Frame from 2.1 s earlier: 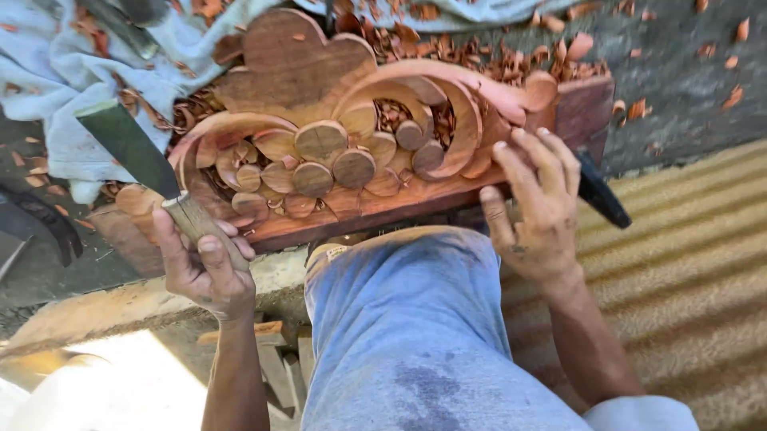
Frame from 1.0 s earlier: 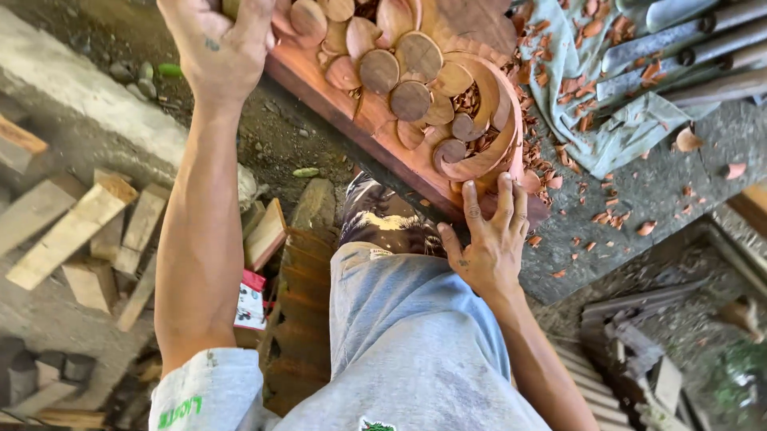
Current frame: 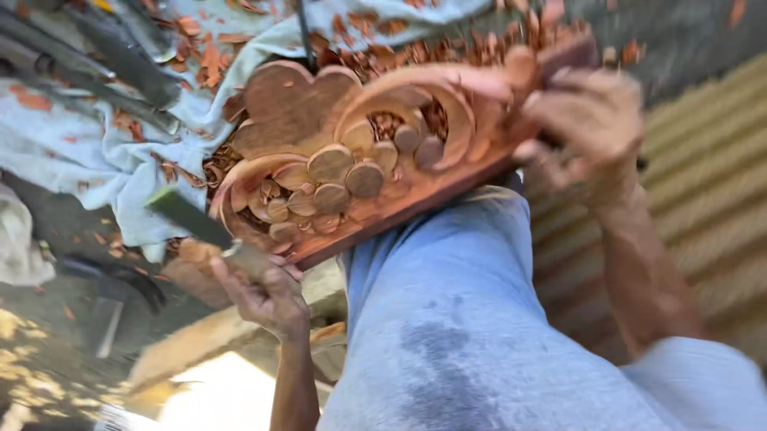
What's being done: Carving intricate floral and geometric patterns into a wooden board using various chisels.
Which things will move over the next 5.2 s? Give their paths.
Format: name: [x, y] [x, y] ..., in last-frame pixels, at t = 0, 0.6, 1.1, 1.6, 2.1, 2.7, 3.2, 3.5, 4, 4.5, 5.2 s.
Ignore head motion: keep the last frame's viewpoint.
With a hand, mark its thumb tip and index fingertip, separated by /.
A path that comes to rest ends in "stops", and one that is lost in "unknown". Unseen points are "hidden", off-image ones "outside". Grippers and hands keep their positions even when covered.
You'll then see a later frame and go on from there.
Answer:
wide flat chisel with wooden handle: [228, 245] [403, 184] [407, 167] [415, 166] [416, 160] [419, 158] [426, 163] [421, 165] [433, 166] [438, 172] [442, 173]
left hand: [271, 270]/[219, 257] [363, 200]/[371, 185] [366, 178]/[371, 165] [379, 174]/[390, 160] [377, 170]/[394, 157] [387, 168]/[398, 157] [390, 169]/[398, 163] [376, 176]/[391, 159] [393, 179]/[399, 171] [405, 188]/[415, 173] [408, 189]/[412, 177]
right hand: [503, 170]/[519, 129] [383, 182]/[401, 184] [402, 153]/[408, 168] [409, 144]/[414, 167] [413, 151]/[419, 160] [416, 139]/[419, 157] [436, 138]/[430, 150] [435, 146]/[433, 161] [444, 145]/[438, 161] [442, 151]/[436, 171] [451, 154]/[444, 173]

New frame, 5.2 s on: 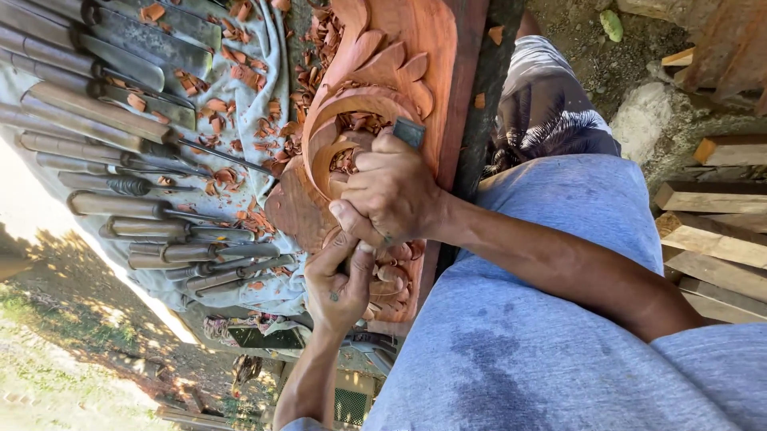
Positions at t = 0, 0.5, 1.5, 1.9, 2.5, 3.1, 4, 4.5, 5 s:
wide flat chisel with wooden handle: [375, 201] [376, 200] [372, 200] [379, 190] [433, 229] [412, 233] [469, 230] [465, 225] [474, 232]
left hand: [367, 242]/[369, 224] [369, 241]/[367, 219] [368, 245]/[365, 220] [377, 236]/[379, 218] [448, 282]/[417, 254] [445, 281]/[426, 241] [506, 242]/[502, 226] [504, 235]/[498, 218] [543, 265]/[556, 268]
right hand: [335, 206]/[364, 210] [338, 207]/[370, 211] [336, 207]/[362, 210] [336, 208]/[362, 205] [398, 263]/[438, 227] [438, 256]/[425, 221] [495, 253]/[470, 236] [481, 248]/[471, 237] [473, 240]/[464, 228]

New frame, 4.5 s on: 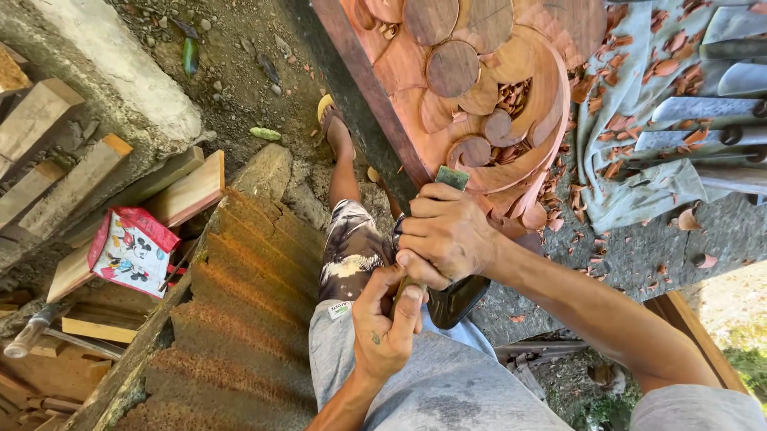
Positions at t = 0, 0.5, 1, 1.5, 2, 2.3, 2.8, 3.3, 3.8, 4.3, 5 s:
wide flat chisel with wooden handle: [427, 243] [420, 253] [429, 242] [433, 236] [435, 246] [437, 246] [444, 234] [446, 229] [456, 220] [459, 219] [453, 229]
left hand: [414, 287]/[418, 274] [382, 325]/[370, 330] [417, 290]/[416, 270] [421, 283]/[419, 269] [396, 339]/[374, 344] [393, 334]/[373, 342] [412, 317]/[380, 322] [434, 281]/[425, 245] [443, 271]/[435, 240] [444, 265]/[437, 245] [441, 268]/[428, 229]
right hand: [402, 257]/[417, 250] [405, 244]/[424, 240] [406, 252]/[432, 245] [412, 244]/[437, 239] [418, 242]/[441, 239] [419, 239]/[442, 236] [427, 221]/[445, 223] [432, 273]/[454, 226] [439, 253]/[461, 221] [438, 225]/[461, 216] [434, 248]/[459, 220]

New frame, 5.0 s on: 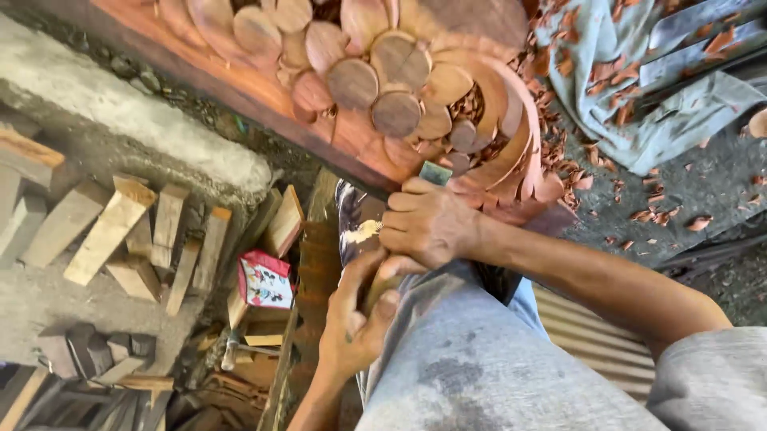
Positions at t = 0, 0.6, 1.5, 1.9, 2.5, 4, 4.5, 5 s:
wide flat chisel with wooden handle: [401, 248] [399, 241] [400, 233] [427, 283] [450, 268] [446, 266] [454, 265] [457, 256]
left hand: [392, 288]/[379, 250] [381, 290]/[375, 258] [371, 310]/[349, 334] [407, 333]/[406, 289] [428, 307]/[425, 286] [378, 344]/[358, 349] [406, 347]/[386, 343] [444, 302]/[438, 281]
right hand: [381, 271]/[406, 238] [383, 272]/[404, 237] [378, 251]/[405, 234] [399, 309]/[425, 282] [429, 266]/[449, 269] [431, 260]/[453, 266] [439, 257]/[460, 261] [431, 262]/[455, 260]

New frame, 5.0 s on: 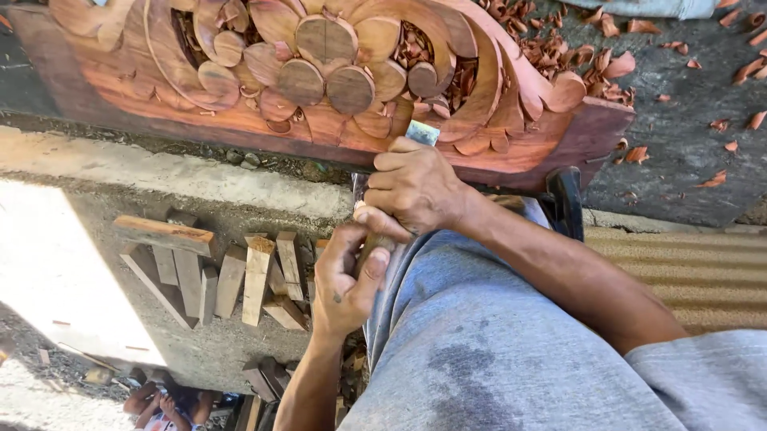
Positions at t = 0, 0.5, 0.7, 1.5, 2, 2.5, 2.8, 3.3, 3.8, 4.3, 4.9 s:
wide flat chisel with wooden handle: [391, 207] [397, 204] [396, 189] [397, 198] [402, 192] [394, 206] [397, 209] [438, 231] [362, 225] [361, 219] [364, 216]
left hand: [383, 253]/[382, 236] [390, 248]/[389, 239] [393, 238]/[393, 225] [387, 238]/[383, 226] [394, 234]/[393, 226] [348, 300]/[349, 304] [354, 305]/[353, 312] [393, 284]/[378, 306] [363, 277]/[362, 255] [359, 263]/[353, 249] [363, 263]/[356, 253]
right hand: [360, 217]/[391, 212] [369, 208]/[394, 207] [371, 201]/[394, 202] [370, 202]/[391, 197] [378, 195]/[402, 195] [372, 202]/[397, 198] [375, 195]/[401, 194] [406, 230]/[422, 218] [342, 265]/[366, 229] [329, 235]/[360, 220] [335, 239]/[363, 216]

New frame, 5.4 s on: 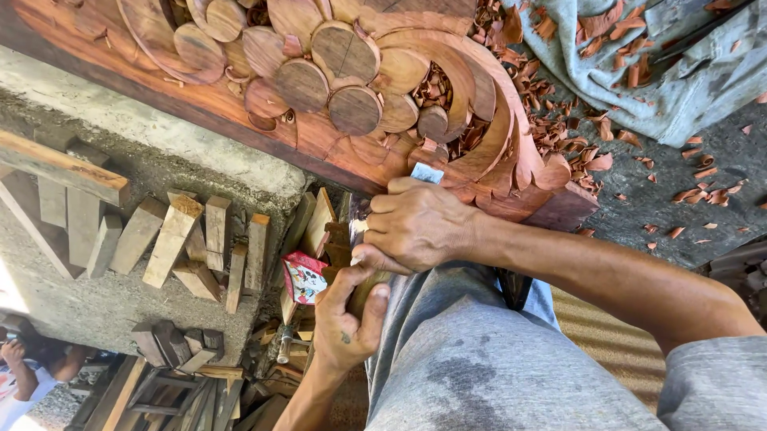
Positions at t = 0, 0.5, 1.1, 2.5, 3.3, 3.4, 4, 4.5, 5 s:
wide flat chisel with wooden handle: [392, 244] [395, 247] [397, 237] [404, 258] [389, 251] [390, 249] [390, 240] [390, 243] [418, 247]
left hand: [382, 285]/[375, 273] [387, 286]/[381, 268] [378, 290]/[378, 269] [398, 313]/[402, 286] [383, 294]/[379, 284] [384, 291]/[380, 280] [373, 293]/[372, 264] [344, 345]/[341, 342] [408, 320]/[380, 349]
right hand: [357, 258]/[388, 244] [364, 248]/[397, 240] [370, 237]/[403, 233] [373, 277]/[405, 258] [362, 269]/[388, 251] [363, 265]/[390, 250] [363, 249]/[394, 236] [369, 232]/[401, 228] [397, 251]/[423, 237]

